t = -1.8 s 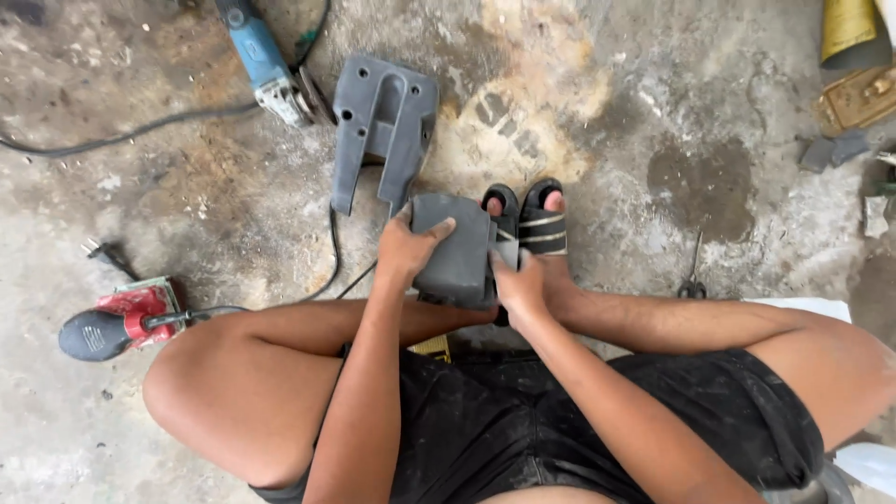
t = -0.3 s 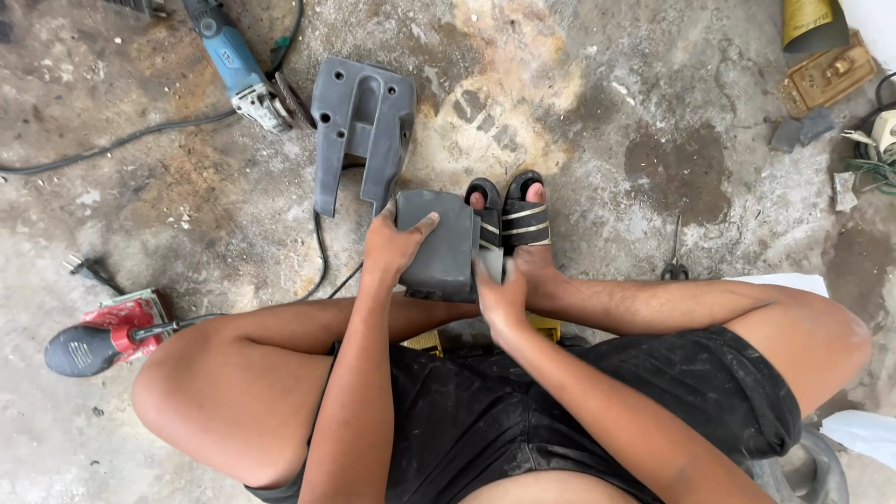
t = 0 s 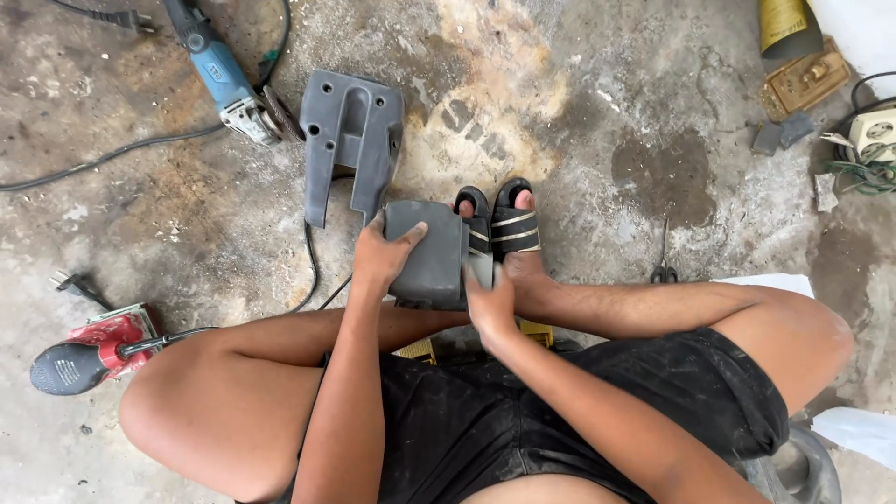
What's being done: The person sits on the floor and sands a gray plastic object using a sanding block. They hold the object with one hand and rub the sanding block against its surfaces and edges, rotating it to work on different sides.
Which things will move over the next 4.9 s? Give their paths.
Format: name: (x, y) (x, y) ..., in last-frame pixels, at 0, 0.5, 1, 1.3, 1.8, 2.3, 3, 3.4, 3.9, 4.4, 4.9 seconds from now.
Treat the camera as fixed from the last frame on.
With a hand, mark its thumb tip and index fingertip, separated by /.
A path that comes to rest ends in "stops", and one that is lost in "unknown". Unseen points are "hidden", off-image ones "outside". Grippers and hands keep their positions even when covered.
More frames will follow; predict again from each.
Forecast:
small gray sandpaper pad: (480, 270) (482, 261) (476, 286) (476, 254) (481, 232) (481, 281) (463, 341) (464, 341) (462, 337) (475, 338) (499, 297)
right hand: (460, 264)/(484, 256) (464, 254)/(483, 248) (454, 278)/(478, 273) (454, 247)/(478, 250) (467, 223)/(480, 236) (463, 272)/(473, 277) (461, 349)/(474, 319) (475, 375)/(463, 348) (468, 350)/(482, 343) (484, 347)/(487, 339) (498, 307)/(497, 295)

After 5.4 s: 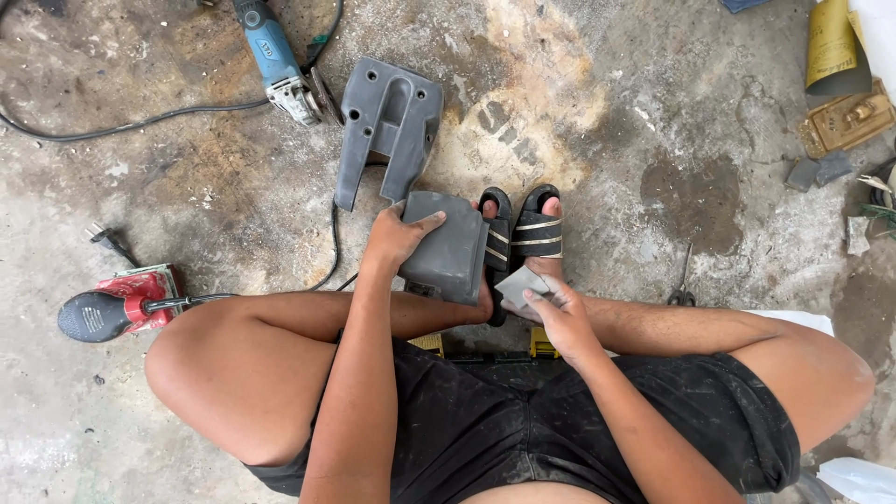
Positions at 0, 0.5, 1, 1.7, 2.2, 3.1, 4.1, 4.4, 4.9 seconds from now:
gray plastic cover: (445, 246) (442, 244) (438, 247) (438, 244) (437, 247) (450, 235) (516, 232) (552, 236) (541, 255)
small gray sandpaper pad: (522, 290) (484, 277) (491, 245) (471, 296) (492, 235) (584, 288) (587, 281) (638, 264) (581, 217)
left hand: (452, 214)/(410, 202) (442, 213)/(407, 203) (438, 214)/(409, 206) (443, 214)/(409, 195) (441, 215)/(408, 200) (437, 196)/(417, 187) (470, 199)/(482, 185) (516, 245)/(475, 196) (524, 288)/(525, 246)
right hand: (525, 290)/(522, 286) (489, 291)/(475, 293) (487, 256)/(479, 254) (460, 305)/(459, 307) (486, 235)/(479, 235) (584, 289)/(579, 278) (595, 271)/(596, 265) (658, 246)/(635, 258) (574, 198)/(573, 211)

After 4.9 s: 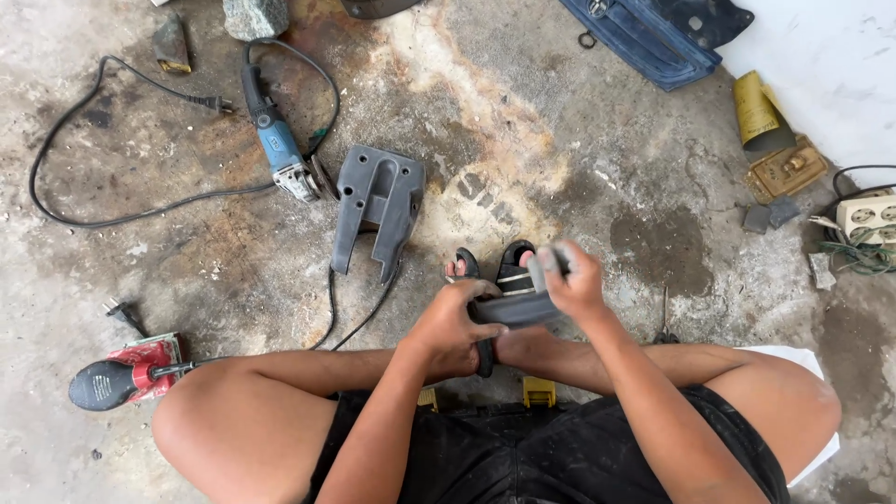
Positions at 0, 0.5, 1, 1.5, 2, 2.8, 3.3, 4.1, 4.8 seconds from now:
gray plastic cover: (515, 304) (515, 287) (518, 286) (506, 281) (513, 282) (516, 276) (514, 281) (519, 279) (520, 268)
small gray sandpaper pad: (546, 267) (546, 248) (577, 270) (580, 283) (550, 280) (492, 300) (551, 276) (538, 275) (513, 283)
left hand: (503, 336)/(500, 297) (505, 316)/(492, 276) (510, 317)/(484, 253) (497, 308)/(474, 250) (503, 307)/(483, 248) (493, 312)/(484, 251) (510, 313)/(494, 253) (517, 316)/(490, 265) (513, 313)/(486, 256)
right hand: (537, 251)/(539, 262) (551, 232)/(545, 244) (583, 268)/(577, 263) (568, 275)/(569, 273) (547, 282)/(539, 270) (496, 306)/(479, 294) (551, 281)/(539, 265) (538, 284)/(525, 276) (505, 299)/(492, 295)

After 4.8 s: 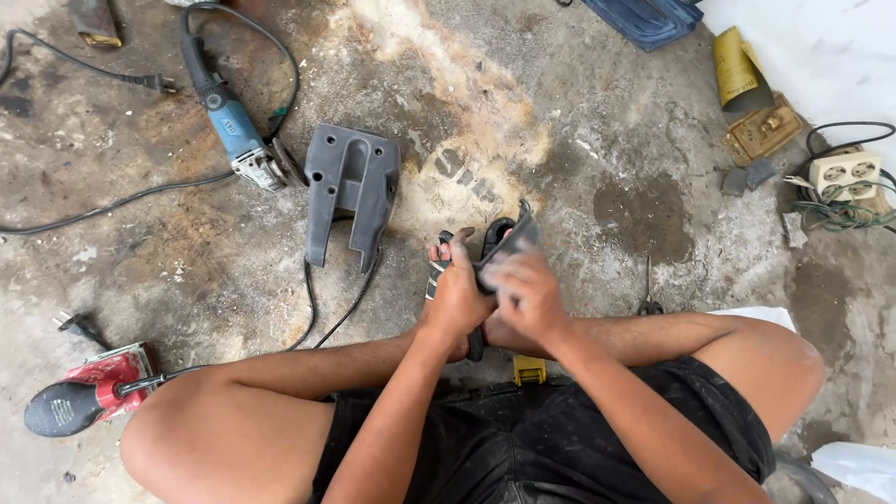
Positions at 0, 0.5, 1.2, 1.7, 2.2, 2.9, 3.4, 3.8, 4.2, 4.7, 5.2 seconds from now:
gray plastic cover: (508, 251) (503, 247) (497, 260) (496, 256) (499, 254) (502, 257) (493, 255) (489, 263) (496, 255) (500, 260) (508, 261)
small gray sandpaper pad: (501, 267) (510, 261) (523, 237) (575, 224) (530, 233) (564, 249) (549, 271) (554, 268) (570, 269) (557, 274) (574, 282)
left hand: (503, 298)/(472, 240) (506, 295)/(473, 234) (506, 305)/(463, 231) (493, 297)/(454, 223) (511, 302)/(471, 233) (532, 298)/(493, 232) (500, 256)/(476, 226) (443, 230)/(453, 221) (422, 238)/(438, 241) (443, 228)/(455, 237) (492, 269)/(461, 218)
right hand: (494, 284)/(480, 281) (509, 268)/(494, 270) (525, 252)/(510, 235) (576, 232)/(570, 214) (532, 254)/(520, 221) (554, 276)/(545, 255) (555, 275)/(538, 258) (566, 267)/(554, 252) (577, 263)/(571, 247) (567, 263)/(562, 253) (578, 261)/(574, 265)

